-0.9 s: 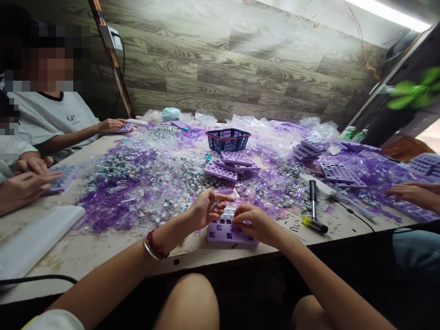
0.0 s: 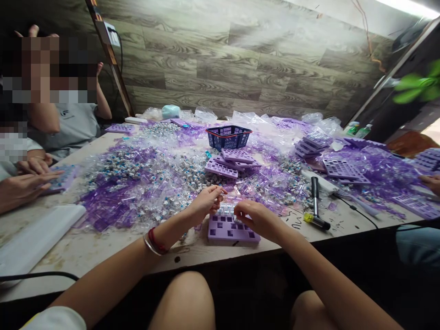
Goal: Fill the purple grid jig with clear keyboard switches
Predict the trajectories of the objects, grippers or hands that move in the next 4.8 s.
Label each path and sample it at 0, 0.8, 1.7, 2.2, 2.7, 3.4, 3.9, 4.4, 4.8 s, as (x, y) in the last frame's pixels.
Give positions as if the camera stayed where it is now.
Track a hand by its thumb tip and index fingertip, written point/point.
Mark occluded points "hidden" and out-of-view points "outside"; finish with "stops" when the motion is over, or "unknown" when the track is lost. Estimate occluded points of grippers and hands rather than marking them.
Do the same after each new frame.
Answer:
left hand: (226, 188)/(226, 193) (221, 196)/(229, 193) (243, 212)/(243, 208) (241, 217)/(236, 213) (236, 221)/(236, 216) (236, 219)/(233, 220) (236, 219)/(233, 219) (233, 220)/(229, 224) (232, 222)/(231, 225)
right hand: (241, 214)/(239, 219) (242, 215)/(240, 219) (239, 212)/(237, 213) (241, 215)/(238, 215) (242, 219)/(240, 218) (241, 218)/(239, 221) (242, 218)/(239, 218) (242, 217)/(239, 225) (241, 217)/(242, 228)

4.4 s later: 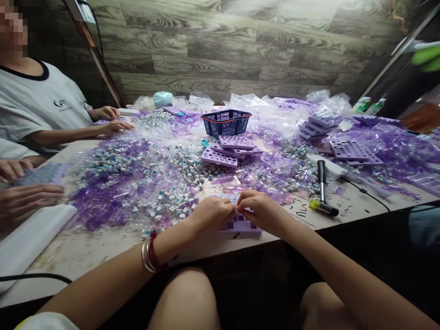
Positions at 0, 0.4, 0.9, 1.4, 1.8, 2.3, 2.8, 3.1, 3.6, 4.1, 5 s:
left hand: (232, 212)/(228, 216) (231, 214)/(230, 217) (230, 215)/(228, 218) (227, 216)/(226, 222) (234, 212)/(232, 209) (228, 206)/(221, 199) (233, 208)/(228, 196) (234, 210)/(229, 198) (241, 224)/(236, 190) (238, 220)/(229, 198) (236, 222)/(219, 210)
right hand: (241, 208)/(238, 217) (240, 209)/(241, 220) (246, 209)/(245, 218) (241, 211)/(240, 221) (247, 203)/(242, 201) (238, 210)/(241, 196) (242, 213)/(246, 192) (242, 216)/(249, 207) (245, 215)/(248, 201) (245, 216)/(248, 204) (293, 184)/(288, 182)

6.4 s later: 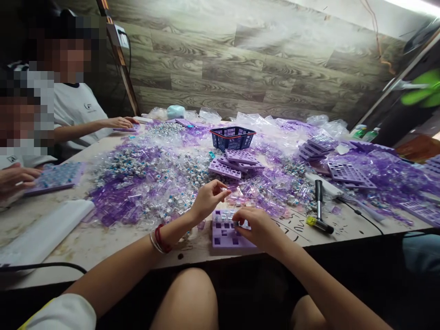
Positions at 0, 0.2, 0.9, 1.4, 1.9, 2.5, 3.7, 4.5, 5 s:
left hand: (232, 191)/(227, 191) (233, 192)/(228, 192) (234, 194)/(228, 195) (234, 194)/(229, 195) (244, 209)/(244, 205) (238, 218)/(235, 211) (238, 225)/(238, 231) (231, 229)/(227, 234) (227, 179)/(228, 172)
right hand: (239, 226)/(234, 225) (235, 226)/(229, 229) (238, 221)/(231, 221) (236, 219)/(229, 220) (242, 207)/(240, 207) (241, 216)/(238, 211) (238, 224)/(235, 232) (238, 224)/(238, 234) (291, 200)/(281, 194)

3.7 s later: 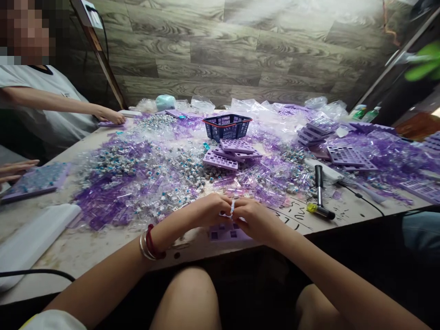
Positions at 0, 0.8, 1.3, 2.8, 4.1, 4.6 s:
left hand: (235, 220)/(235, 226) (229, 224)/(225, 229) (221, 172)/(222, 164) (218, 198)/(219, 195) (217, 204)/(219, 202) (215, 208)/(221, 204)
right hand: (236, 219)/(233, 227) (235, 218)/(236, 228) (291, 189)/(280, 183) (224, 218)/(221, 222) stops

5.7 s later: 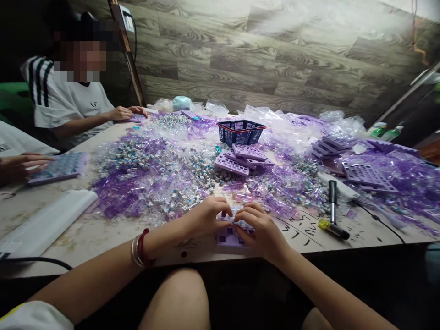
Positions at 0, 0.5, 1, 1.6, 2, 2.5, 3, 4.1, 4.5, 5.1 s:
left hand: (233, 223)/(232, 221) (233, 225)/(229, 228) (230, 225)/(226, 232) (229, 224)/(224, 235) (232, 218)/(227, 227) (216, 195)/(223, 187) (207, 188)/(216, 183) (218, 204)/(228, 197) (227, 212)/(231, 202) (228, 213)/(231, 206)
right hand: (237, 223)/(234, 225) (236, 223)/(234, 229) (235, 221)/(236, 232) (235, 223)/(236, 232) (241, 218)/(240, 222) (271, 197)/(264, 196) (229, 187)/(222, 180) (237, 217)/(234, 216) (237, 237)/(229, 236) (229, 239)/(220, 243)

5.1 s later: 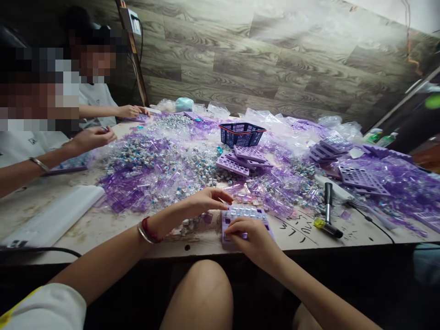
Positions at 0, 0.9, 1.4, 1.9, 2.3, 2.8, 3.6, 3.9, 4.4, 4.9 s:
left hand: (230, 209)/(233, 203) (237, 224)/(237, 215) (232, 227)/(229, 215) (232, 228)/(227, 216) (231, 229)/(224, 217) (232, 230)/(221, 221) (225, 228)/(220, 219) (224, 218)/(226, 214) (221, 209)/(228, 207) (228, 213)/(235, 212)
right hand: (230, 234)/(222, 237) (242, 226)/(239, 217) (233, 225)/(230, 226) (235, 225)/(231, 225) (234, 226)/(228, 229) (234, 226)/(231, 238) (319, 211)/(315, 205) (306, 204)/(304, 203) (279, 212)/(276, 209) (261, 227)/(258, 227)

